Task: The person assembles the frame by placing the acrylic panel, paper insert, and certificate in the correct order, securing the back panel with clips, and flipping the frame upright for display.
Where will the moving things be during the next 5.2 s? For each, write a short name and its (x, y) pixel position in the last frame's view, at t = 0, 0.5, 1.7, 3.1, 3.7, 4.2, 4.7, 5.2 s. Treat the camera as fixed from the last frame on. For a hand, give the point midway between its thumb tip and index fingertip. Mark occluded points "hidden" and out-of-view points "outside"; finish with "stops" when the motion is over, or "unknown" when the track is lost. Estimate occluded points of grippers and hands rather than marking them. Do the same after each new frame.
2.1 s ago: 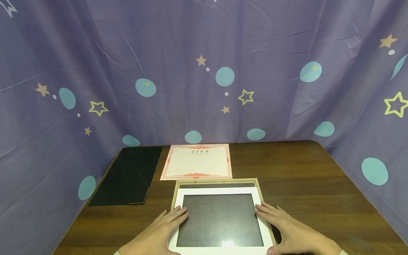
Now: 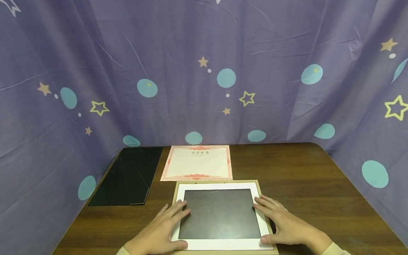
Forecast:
left hand: (185, 226) (180, 219) (176, 221) (169, 176) stops
right hand: (252, 222) (252, 218) (249, 222) (224, 181) (229, 178) stops

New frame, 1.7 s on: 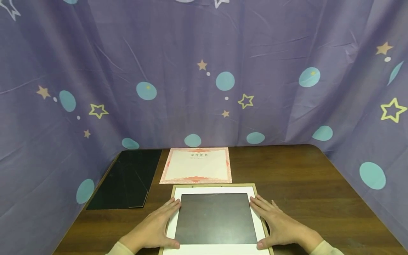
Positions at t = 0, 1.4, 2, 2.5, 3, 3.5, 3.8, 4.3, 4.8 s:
left hand: (175, 223) (168, 178) stops
right hand: (248, 224) (224, 183) (228, 180) (229, 176) (229, 176) (230, 178) (231, 178) (230, 175) (230, 173)

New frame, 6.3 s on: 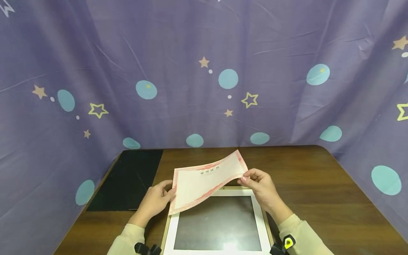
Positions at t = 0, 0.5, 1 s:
red-bordered certificate: (208, 182) (208, 186) (211, 169)
left hand: (169, 185) (172, 185) (167, 176)
right hand: (239, 179) (238, 189) (247, 184)

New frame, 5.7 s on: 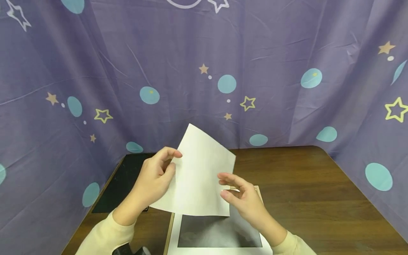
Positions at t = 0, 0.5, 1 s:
red-bordered certificate: (199, 174) (204, 174) (207, 175)
left hand: (172, 161) (169, 165) (164, 164)
right hand: (216, 183) (231, 178) (242, 172)

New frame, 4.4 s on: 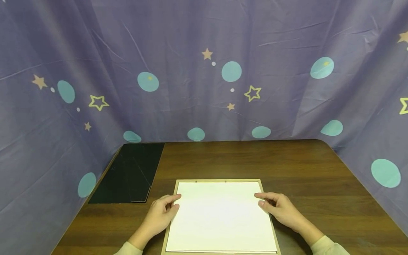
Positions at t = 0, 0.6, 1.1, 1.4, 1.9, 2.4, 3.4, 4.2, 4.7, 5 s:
red-bordered certificate: (221, 215) (220, 215) (220, 215) (220, 214) (220, 214) (220, 215) (224, 206) stops
wooden picture frame: (221, 215) (221, 215) (221, 215) (221, 215) (221, 215) (221, 215) (224, 208) stops
left hand: (175, 201) (176, 202) (176, 204) (175, 203) (175, 204) (182, 207) (193, 208) (194, 204) unknown
right hand: (253, 200) (252, 200) (252, 200) (251, 201) (252, 202) (253, 199) (252, 192) stops

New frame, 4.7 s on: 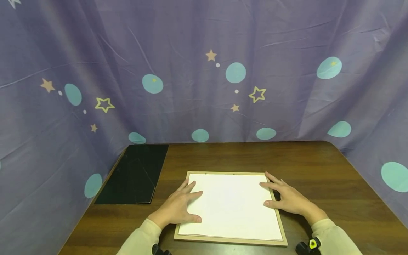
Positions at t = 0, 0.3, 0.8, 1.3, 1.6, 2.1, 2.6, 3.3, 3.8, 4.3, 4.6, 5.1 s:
black back panel: (135, 174) (135, 174) (135, 174) (135, 174) (135, 174) (135, 174) (135, 174) (135, 177) (141, 188) (145, 196) (147, 198) (147, 198)
right hand: (258, 194) (258, 194) (258, 194) (258, 194) (260, 194) (260, 195) (264, 186) (223, 196) (188, 205) (162, 213) (158, 220) (158, 220)

